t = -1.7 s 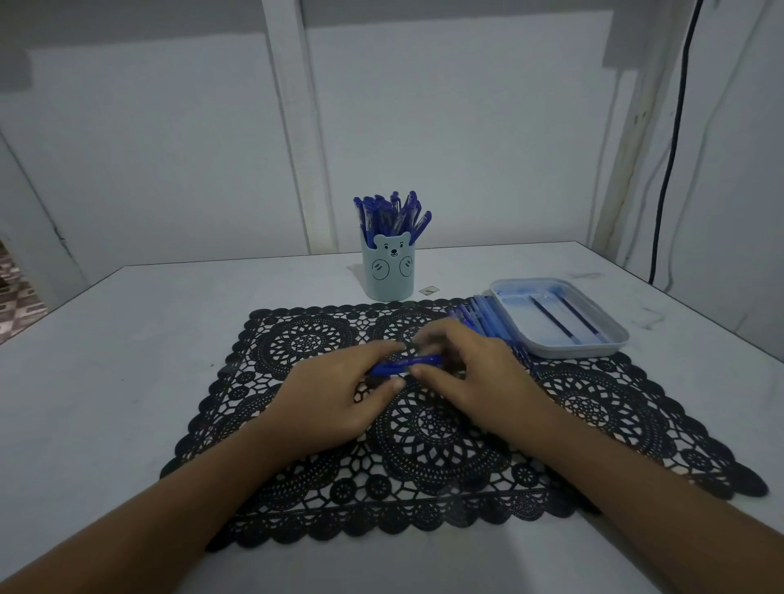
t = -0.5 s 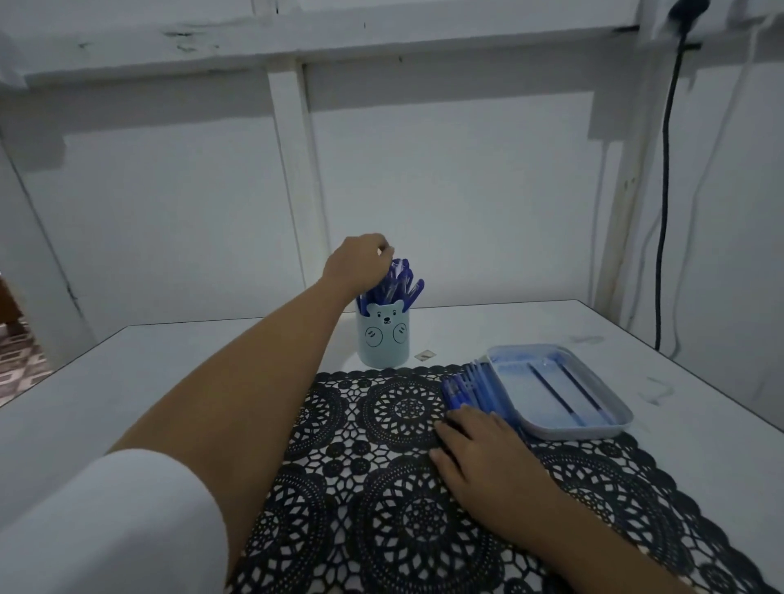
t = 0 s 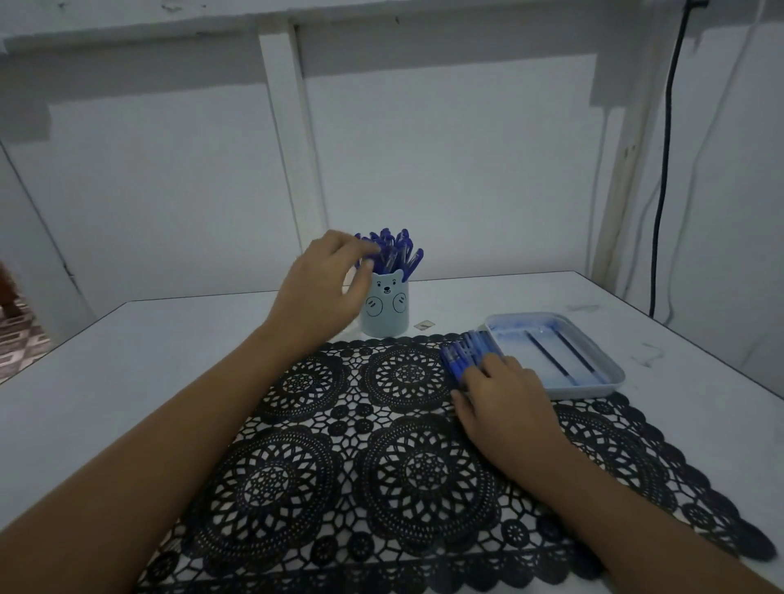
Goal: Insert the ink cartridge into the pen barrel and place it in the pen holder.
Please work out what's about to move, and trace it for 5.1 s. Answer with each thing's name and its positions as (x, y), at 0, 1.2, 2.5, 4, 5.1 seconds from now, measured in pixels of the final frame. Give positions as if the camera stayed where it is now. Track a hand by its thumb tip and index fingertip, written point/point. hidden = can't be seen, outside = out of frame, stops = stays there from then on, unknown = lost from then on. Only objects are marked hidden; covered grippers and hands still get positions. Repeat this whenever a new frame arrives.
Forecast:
clear pen with blue grip: (457, 367) (373, 362) (381, 419) (382, 424) (371, 416)
left hand: (369, 260)/(375, 251) (378, 364)/(386, 356) (377, 429)/(375, 427) (380, 429)/(388, 425) (372, 416)/(378, 421)
right hand: (456, 420)/(474, 409) (409, 378)/(411, 349) (396, 407)/(413, 432) (404, 396)/(417, 436) (409, 407)/(410, 409)

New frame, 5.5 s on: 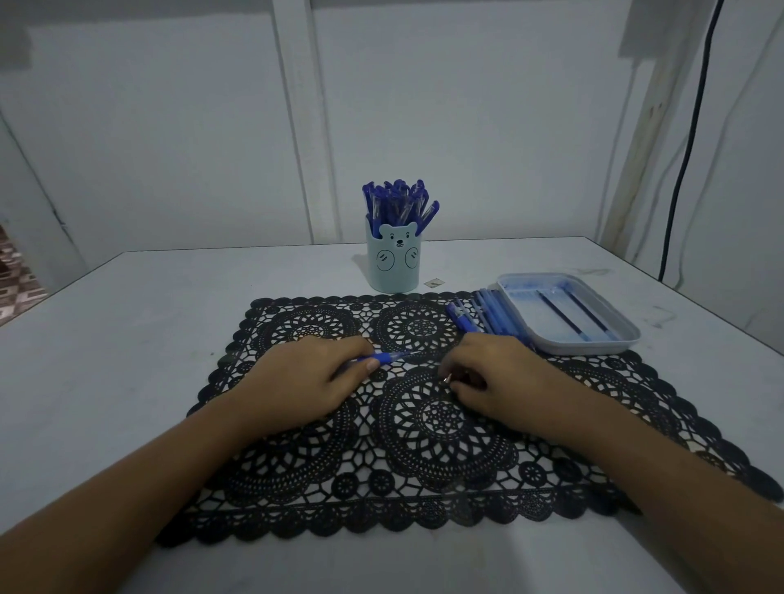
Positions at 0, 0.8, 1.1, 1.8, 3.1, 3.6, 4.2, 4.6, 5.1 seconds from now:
clear pen with blue grip: (375, 360) (391, 362) (355, 342) (360, 351) (386, 345) (393, 349) (388, 346) (388, 349) (388, 353)
empty clear ink cartridge: hidden (428, 355) (496, 292) hidden hidden hidden hidden hidden hidden
dark blue ink cartridge: (562, 314) (562, 314) (559, 309) (553, 302) (497, 301) (474, 316) (428, 325) (413, 339) (414, 345)
small silver pen tip: (448, 380) hidden hidden hidden hidden hidden hidden hidden (443, 361)
left hand: (376, 352)/(377, 360) (391, 365)/(395, 365) (359, 340)/(363, 339) (367, 355)/(365, 350) (390, 351)/(394, 345) (394, 355)/(402, 347) (389, 352)/(400, 344) (389, 356)/(398, 347) (391, 358)/(398, 353)
right hand: (439, 377)/(423, 366) (426, 351)/(421, 355) (538, 286)/(537, 287) (568, 295)/(573, 303) (454, 309)/(455, 310) (431, 339)/(433, 335) (460, 315)/(451, 319) (449, 324)/(440, 332) (437, 357)/(431, 354)

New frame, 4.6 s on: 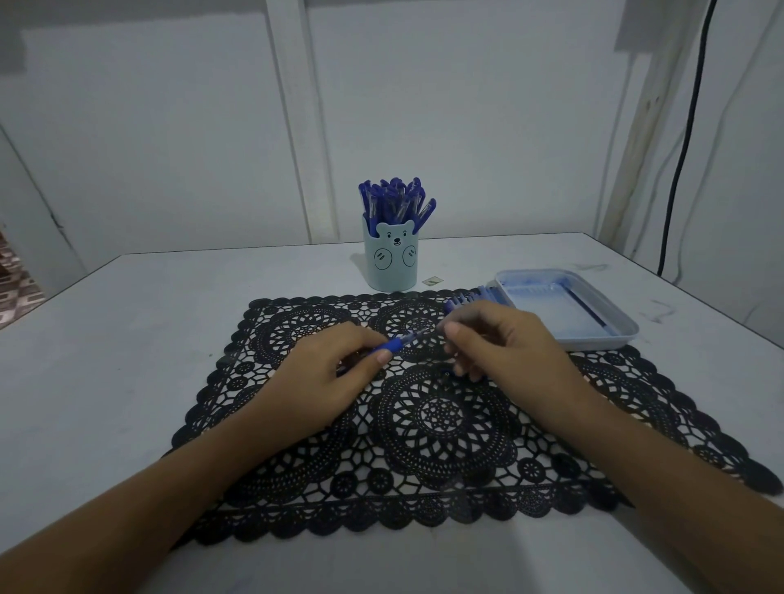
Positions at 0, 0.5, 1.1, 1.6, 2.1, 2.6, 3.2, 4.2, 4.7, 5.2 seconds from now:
clear pen with blue grip: (386, 348) (385, 352) (402, 370) (404, 366) (404, 368) (394, 370) (385, 365) (411, 354) (395, 342) (370, 93)
blue pen cap: (469, 371) (469, 371) (469, 371) (469, 371) (469, 371) (469, 371) (461, 355) (445, 343) (424, 330) (360, 31)
small silver pen tip: hidden (440, 359) (431, 365) (441, 357) (441, 359) (429, 365) (419, 359) hidden hidden hidden
left hand: (387, 355)/(395, 345) (389, 356)/(396, 351) (406, 372)/(411, 370) (409, 369)/(413, 365) (410, 371)/(413, 366) (401, 374)/(407, 366) (393, 371)/(399, 363) (410, 355)/(419, 352) (405, 344)/(401, 337) (360, 58)/(358, 10)
right hand: (446, 322)/(437, 330) (435, 355)/(429, 352) (421, 344)/(430, 380) (422, 360)/(427, 367) (423, 358)/(432, 369) (460, 305)/(447, 347) (438, 354)/(432, 355) (430, 339)/(427, 329) (436, 326)/(424, 325) (433, 351)/(433, 326)

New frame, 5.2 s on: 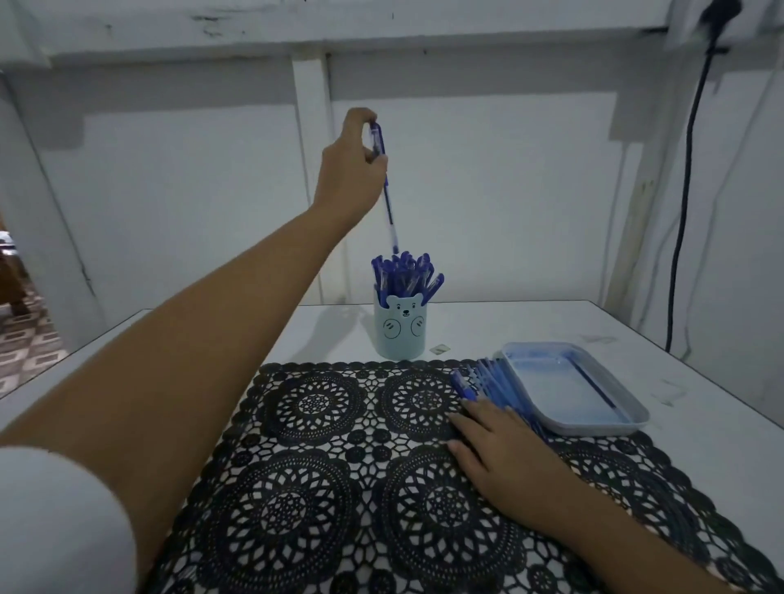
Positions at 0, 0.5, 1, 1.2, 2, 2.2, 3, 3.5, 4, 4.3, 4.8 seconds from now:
clear pen with blue grip: (385, 186) (398, 279) hidden hidden hidden hidden hidden hidden hidden hidden hidden
clear pen with blue grip: (467, 391) (467, 391) (470, 396) (476, 395) (403, 399) (389, 377) (416, 456) (405, 437) (409, 444) stops
small silver pen tip: hidden hidden hidden hidden hidden hidden hidden (438, 436) (446, 437) (446, 443) (455, 439)
left hand: (377, 159)/(377, 121) (397, 240)/(392, 255) (401, 302)/(404, 294) (397, 403)/(400, 391) (416, 406)/(425, 426) (386, 388)/(400, 393) (411, 463)/(419, 457) (394, 446)/(400, 440) (398, 443)/(413, 459) (394, 449)/(407, 459) (392, 449)/(402, 461)
right hand: (439, 436)/(440, 402) (449, 441)/(437, 403) (466, 435)/(474, 423) (474, 415)/(476, 398) (419, 425)/(409, 416) (446, 400)/(436, 390) (424, 470)/(436, 462) (445, 421)/(442, 455) (426, 440)/(433, 439) (433, 451)/(437, 441) (440, 439)/(438, 438)

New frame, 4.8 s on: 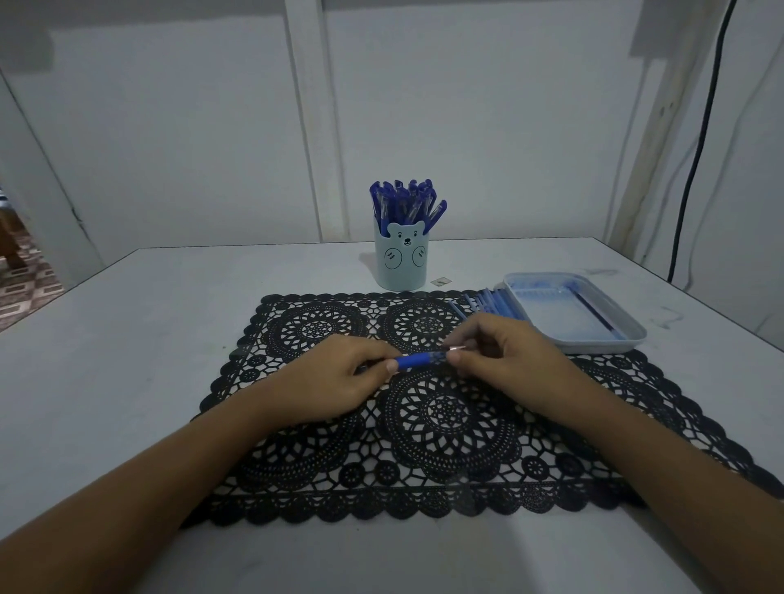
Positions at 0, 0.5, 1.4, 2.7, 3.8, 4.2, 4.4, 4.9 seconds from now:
clear pen with blue grip: (409, 361) (386, 345) (362, 324) (380, 334) (391, 336) stops
empty clear ink cartridge: hidden (418, 335) (487, 292) hidden hidden hidden hidden hidden
dark blue ink cartridge: (593, 310) (593, 310) hidden (586, 300) (492, 301) stops
small silver pen tip: (457, 349) (448, 380) hidden hidden hidden hidden hidden hidden
left hand: (396, 362)/(405, 373) (377, 346)/(389, 351) (359, 329)/(367, 315) (373, 340)/(382, 324) (385, 345)/(392, 334) (387, 347)/(395, 338) (385, 339)/(392, 338) (388, 336)/(396, 346)
right hand: (443, 350)/(441, 348) (445, 374)/(429, 369) (537, 282)/(532, 289) (599, 298)/(592, 300) (481, 298)/(478, 299) (481, 296)/(476, 303) stops

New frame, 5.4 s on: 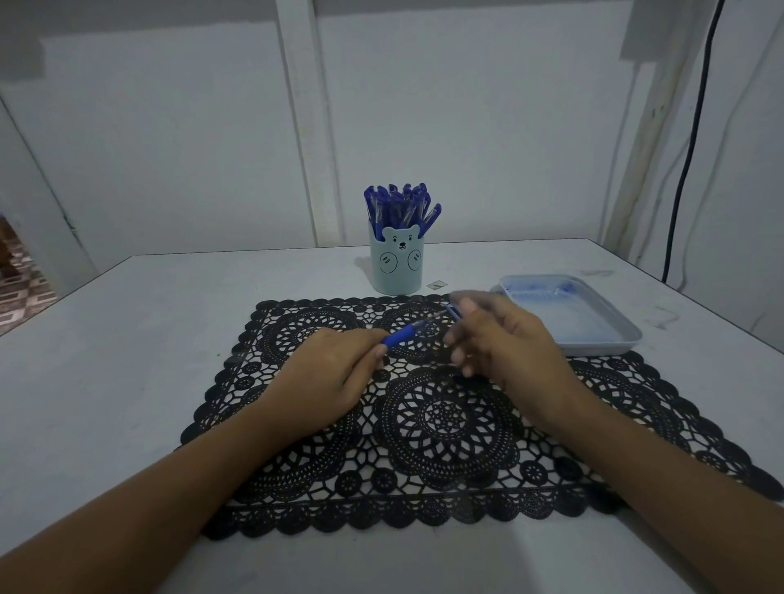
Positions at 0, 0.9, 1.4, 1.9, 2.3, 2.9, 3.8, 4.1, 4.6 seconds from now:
clear pen with blue grip: (396, 338) (399, 345) (414, 361) (413, 360) (417, 358) (403, 352) (411, 356) (417, 354) (419, 347)
blue pen cap: (474, 373) (474, 373) hidden hidden hidden (485, 365) (466, 347) (455, 346) (452, 337)
left hand: (387, 343)/(396, 352) (390, 351)/(398, 346) (400, 366)/(407, 357) (400, 365)/(408, 355) (401, 361)/(406, 350) (394, 356)/(400, 348) (399, 360)/(408, 351) (416, 354)/(417, 352) (415, 347)/(420, 352)
right hand: (457, 305)/(444, 299) (449, 323)/(444, 316) (440, 325)/(450, 368) (437, 341)/(447, 361) (438, 335)/(455, 372) (465, 367)/(459, 355) (446, 350)/(432, 341) (437, 349)/(426, 346) (444, 332)/(438, 322)

